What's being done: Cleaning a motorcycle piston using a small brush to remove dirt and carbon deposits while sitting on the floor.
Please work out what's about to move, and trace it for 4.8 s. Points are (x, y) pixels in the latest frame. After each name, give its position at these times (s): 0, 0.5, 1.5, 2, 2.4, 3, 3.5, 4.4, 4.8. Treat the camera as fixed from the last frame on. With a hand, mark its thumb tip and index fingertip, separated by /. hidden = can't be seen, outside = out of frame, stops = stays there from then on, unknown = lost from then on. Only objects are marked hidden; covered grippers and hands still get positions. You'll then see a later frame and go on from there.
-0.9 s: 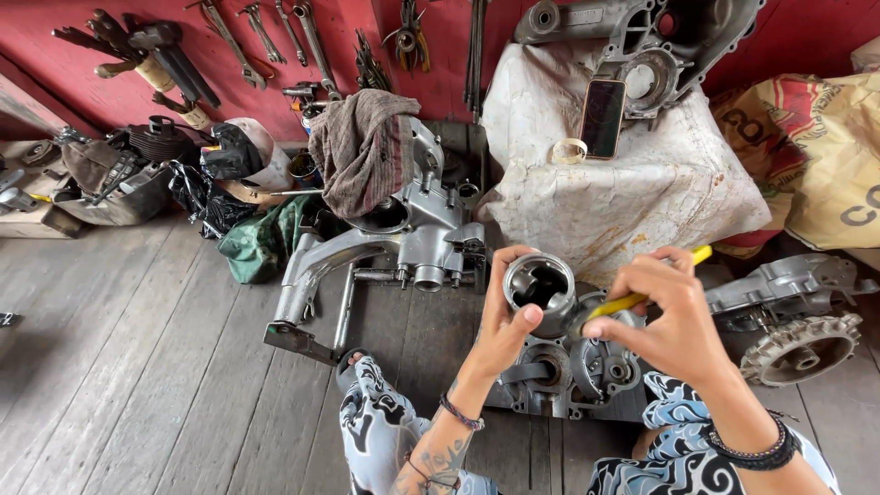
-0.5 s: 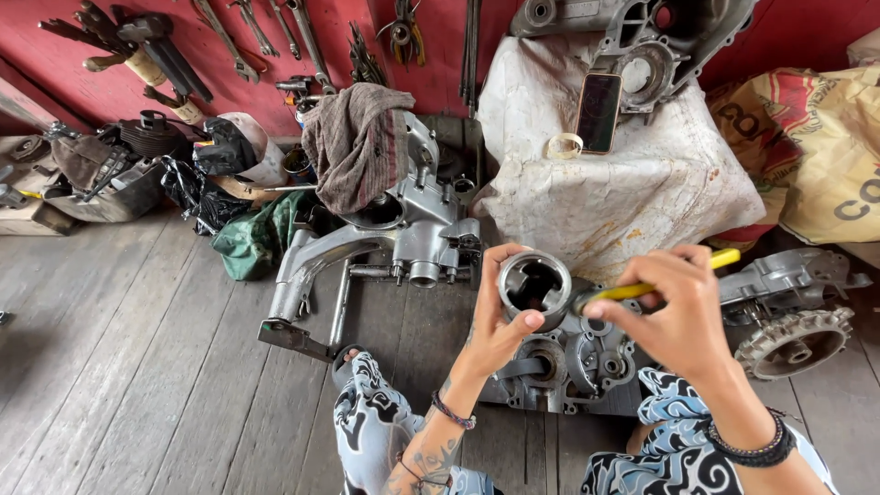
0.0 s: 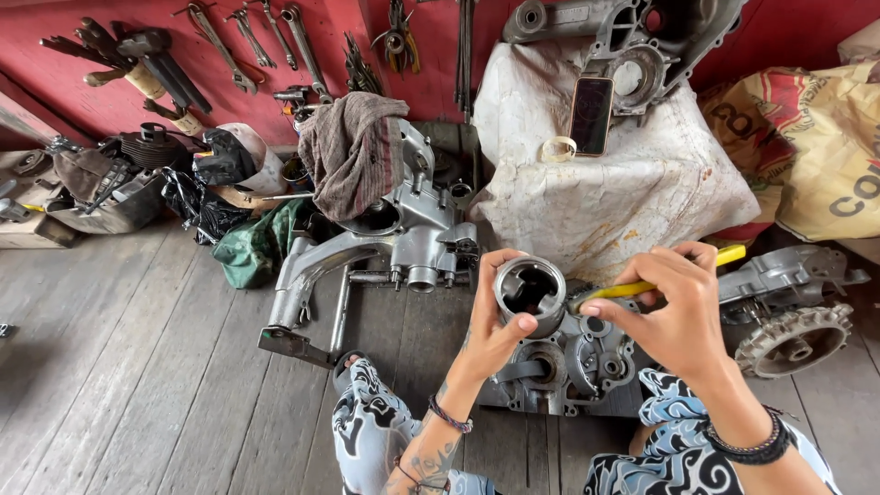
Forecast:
small yellow-handled brush: (655, 282) (662, 278) (636, 283) (638, 289) (658, 278) (642, 287) (646, 278) (652, 280) (668, 271)
left hand: (534, 316)/(522, 258) (511, 286)/(530, 260) (524, 297)/(537, 271) (527, 300)/(536, 270) (507, 299)/(532, 265) (523, 292)/(518, 256) stops
right hand: (578, 315)/(620, 306) (574, 299)/(627, 300) (566, 323)/(603, 301) (564, 325)/(606, 304) (574, 314)/(619, 295) (556, 315)/(605, 301) (561, 314)/(606, 299) (566, 312)/(613, 293) (570, 308)/(616, 291)

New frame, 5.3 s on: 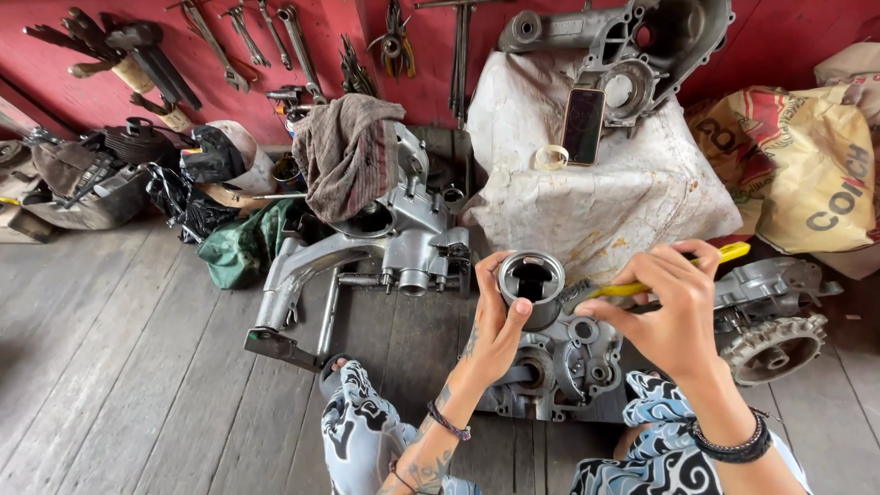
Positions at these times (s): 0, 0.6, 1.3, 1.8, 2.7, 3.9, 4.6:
silver metal piston: (531, 287) (530, 291) (539, 310) (544, 310) (544, 304) (538, 319) (542, 313)
small yellow-handled brush: (656, 279) (640, 296) (639, 297) (643, 302) (662, 285) (636, 294) (636, 311)
left hand: (522, 298)/(517, 262) (513, 296)/(514, 261) (503, 298)/(542, 270) (507, 304)/(549, 270) (522, 308)/(538, 264) (488, 293)/(555, 281) (516, 309)/(545, 277)
right hand: (563, 316)/(609, 300) (559, 320)/(603, 306) (582, 328)/(620, 315) (573, 344)/(608, 308) (584, 330)/(623, 314) (575, 344)/(606, 312) (570, 350)/(605, 316)

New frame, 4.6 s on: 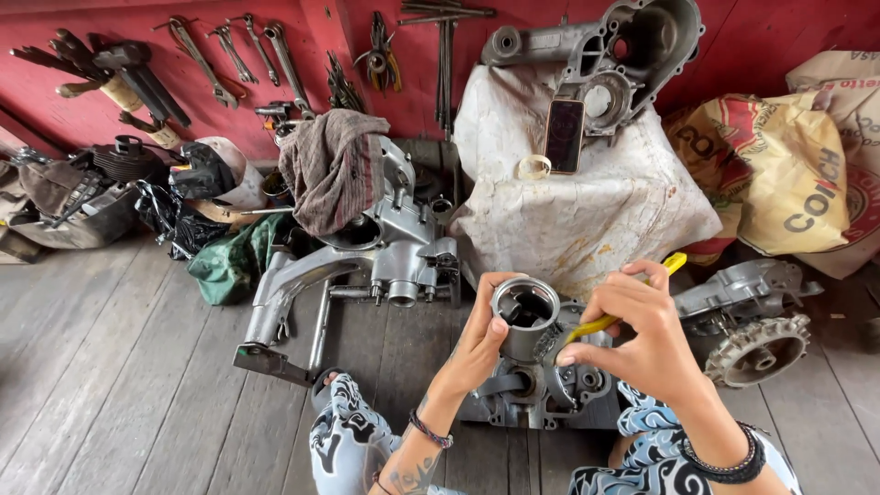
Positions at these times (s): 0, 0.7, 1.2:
silver metal piston: (527, 318) (521, 308) (513, 298)
small yellow-handled brush: (617, 312) (650, 271) (575, 316)
left hand: (500, 315)/(529, 282) (477, 312)/(514, 262) (465, 286)/(525, 275)
right hand: (555, 353)/(589, 318) (617, 289)/(630, 274) (521, 353)/(552, 304)

